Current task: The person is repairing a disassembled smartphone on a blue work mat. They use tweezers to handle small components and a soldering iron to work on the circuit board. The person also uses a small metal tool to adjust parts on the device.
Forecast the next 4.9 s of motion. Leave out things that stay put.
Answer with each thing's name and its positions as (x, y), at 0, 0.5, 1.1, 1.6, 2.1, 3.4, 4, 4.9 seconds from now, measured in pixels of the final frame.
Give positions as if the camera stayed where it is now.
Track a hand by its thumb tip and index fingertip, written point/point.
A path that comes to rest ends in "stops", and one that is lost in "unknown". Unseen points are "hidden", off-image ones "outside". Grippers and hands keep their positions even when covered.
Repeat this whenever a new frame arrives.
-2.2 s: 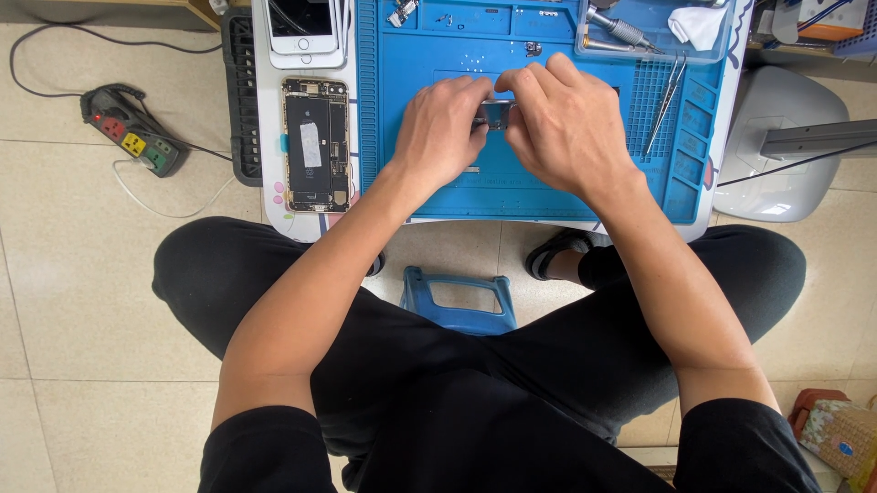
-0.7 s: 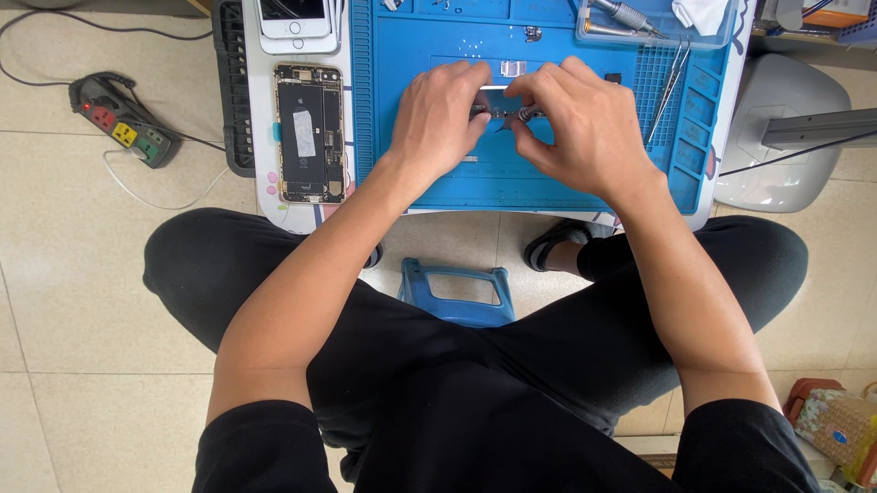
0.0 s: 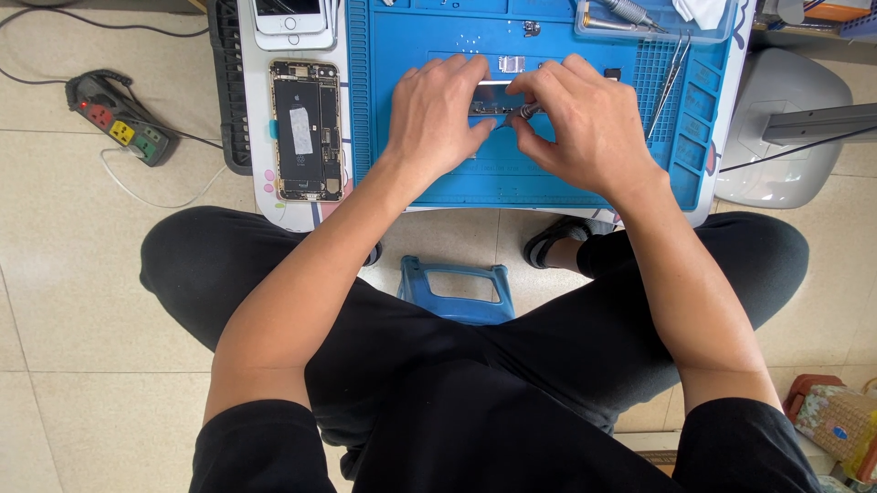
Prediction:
silver precision screwdriver: (526, 111) (533, 114) (642, 64) (740, 3) outside (662, 4) stops
metal tweezers: (667, 86) (667, 86) (667, 86) (667, 86) (667, 86) (670, 87) (621, 119) (547, 132)
right hand: (520, 111)/(520, 94) (521, 112)/(522, 97) (623, 70)/(631, 38) (713, 7)/(732, 18) outside (668, 59)/(693, 33) (632, 114)/(636, 96) (521, 131)/(525, 130)

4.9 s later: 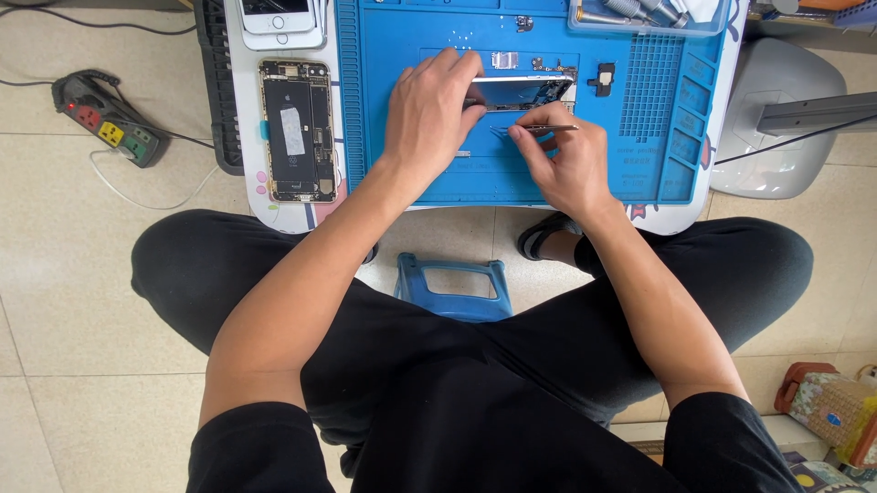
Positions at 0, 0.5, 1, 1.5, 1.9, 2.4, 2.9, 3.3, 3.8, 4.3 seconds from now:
metal tweezers: (541, 129) (541, 129) (541, 128) (637, 6) outside outside (627, 14) (531, 113) (518, 115) (531, 109)
left hand: (484, 110)/(473, 82) (484, 109)/(474, 81) (484, 110)/(474, 81) (483, 109)/(475, 79) (480, 109)/(474, 82) (478, 108)/(474, 82) (475, 107)/(475, 79) (470, 110)/(476, 81) stops
right hand: (515, 128)/(519, 126) (513, 127)/(519, 125) (513, 127)/(517, 125) (599, 1)/(597, 5) outside outside (576, 10)/(578, 16) (517, 110)/(511, 110) (500, 110)/(504, 112) (507, 107)/(513, 111)

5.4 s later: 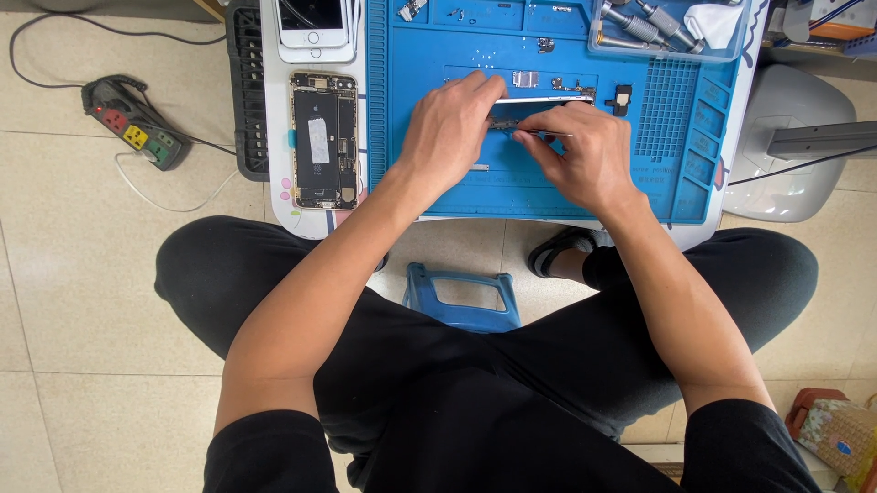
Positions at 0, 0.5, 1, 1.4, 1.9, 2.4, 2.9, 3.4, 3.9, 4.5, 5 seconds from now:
silver phone back housing: (523, 111) (523, 109) (523, 110) (527, 111) (528, 112) (528, 111) (530, 113) (530, 113) (559, 87) (546, 102) (515, 132)
metal tweezers: (537, 133) (536, 132) (535, 134) (611, 87) (595, 25) (591, 26) (715, 42) (711, 86) (699, 105) stops
left hand: (479, 111)/(492, 103) (483, 113)/(495, 99) (482, 112)/(496, 100) (478, 110)/(494, 100) (474, 111)/(490, 103) (481, 117)/(493, 101) (496, 120)/(496, 104) (502, 115)/(495, 108) (528, 106)/(537, 104) (534, 141)/(521, 97) (479, 157)/(482, 100)
right hand: (517, 128)/(523, 130) (520, 127)/(523, 129) (517, 129)/(520, 131) (583, 67)/(585, 80) (574, 17)/(579, 11) (571, 21)/(578, 18) (688, 24)/(697, 2) (694, 102)/(689, 97) (697, 93)/(685, 98) (584, 96)/(568, 97) (529, 102)/(527, 103)

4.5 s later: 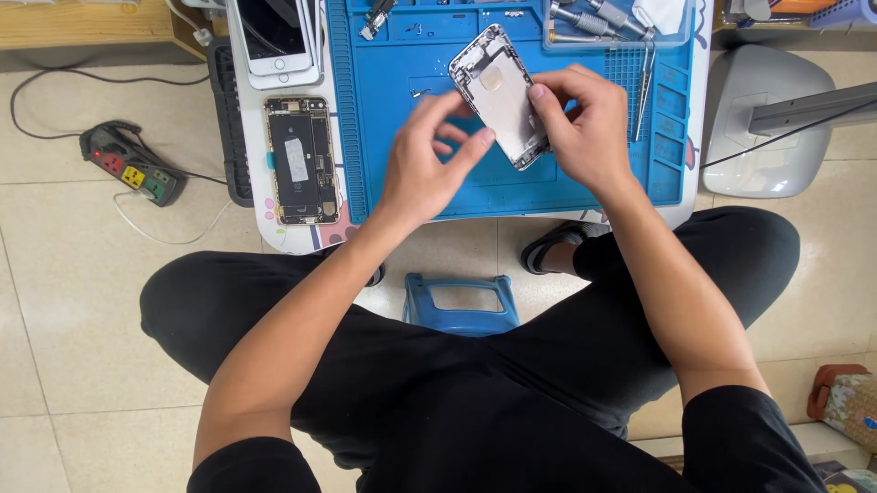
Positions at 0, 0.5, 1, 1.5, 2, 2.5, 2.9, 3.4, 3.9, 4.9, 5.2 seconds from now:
silver phone back housing: (503, 97) (481, 129) stops
silver precision screwdriver: (612, 15) (612, 15) (612, 15) (614, 5) (590, 52) (532, 61) (503, 78) (500, 79) (494, 82) hidden hidden
left hand: (491, 134)/(477, 94) (450, 157)/(444, 102) (452, 156)/(448, 118) (451, 155)/(460, 116) (452, 153)/(459, 115) (464, 152)/(463, 109) (462, 150)/(462, 109) (462, 149)/(461, 108) (462, 149)/(463, 107) stops
right hand: (537, 87)/(523, 89) (489, 100)/(489, 100) (523, 58)/(526, 50) (615, 8)/outside (563, 61)/(567, 42) (511, 75)/(516, 63) (487, 88)/(492, 76) (483, 90)/(488, 78) (477, 92)/(490, 81) (470, 67)/(487, 78) (482, 71)/(488, 63)

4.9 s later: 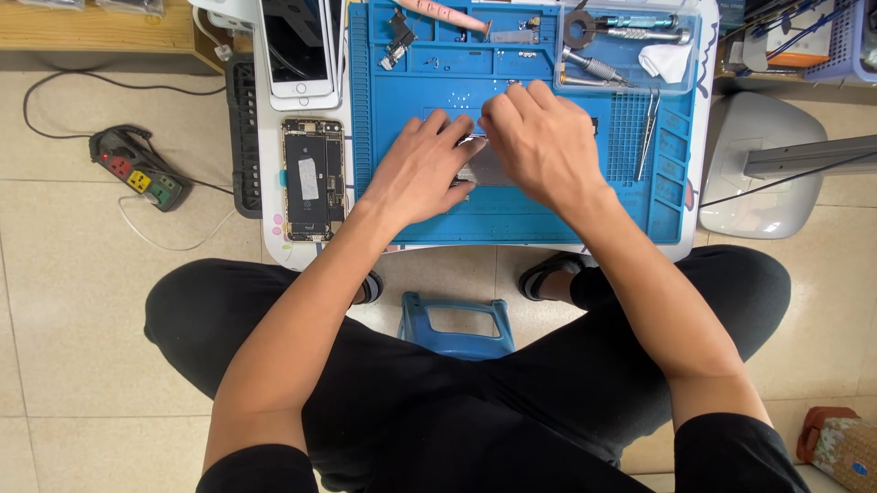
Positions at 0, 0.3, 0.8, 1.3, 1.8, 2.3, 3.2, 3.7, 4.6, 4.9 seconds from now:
silver precision screwdriver: hidden hidden hidden hidden (503, 126) (521, 117) (632, 56) (635, 66) stops
left hand: (469, 184)/(478, 140) (470, 183)/(477, 138) (470, 184)/(478, 140) (470, 184)/(478, 139) (469, 182)/(477, 139) (469, 183)/(469, 151) (469, 184)/(471, 150) (472, 180)/(479, 141) (446, 197)/(445, 166) (298, 343)/(219, 326)
right hand: (485, 109)/(501, 120) (496, 113)/(501, 106) (507, 116)/(496, 104) (505, 112)/(501, 102) (502, 125)/(502, 109) (516, 120)/(517, 98) (622, 59)/(626, 42) (785, 170)/(795, 160) (767, 308)/(785, 293) (758, 311)/(766, 286)

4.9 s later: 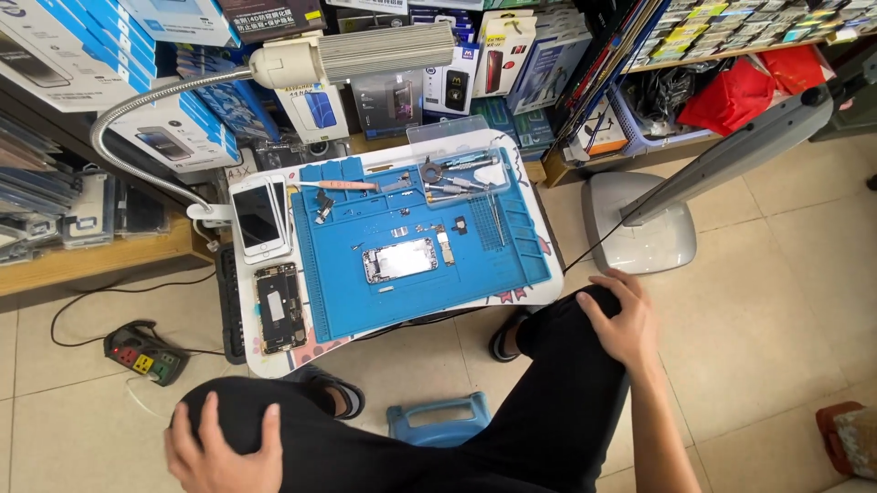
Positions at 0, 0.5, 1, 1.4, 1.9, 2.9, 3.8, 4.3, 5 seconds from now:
left hand: (270, 405)/(212, 399) (249, 409)/(225, 404) (247, 389)/(226, 388) (244, 392)/(223, 389) (249, 356)/(246, 350) (233, 410)/(250, 405) (174, 324)/(187, 323) (127, 329)/(161, 325) (160, 330)/(156, 329)
right hand: (582, 296)/(589, 281) (583, 290)/(579, 284) (624, 292)/(598, 282) (633, 296)/(615, 284) (562, 281)/(565, 276) (616, 303)/(597, 300) (651, 240)/(638, 215) (603, 210)/(601, 198) (607, 210)/(594, 210)

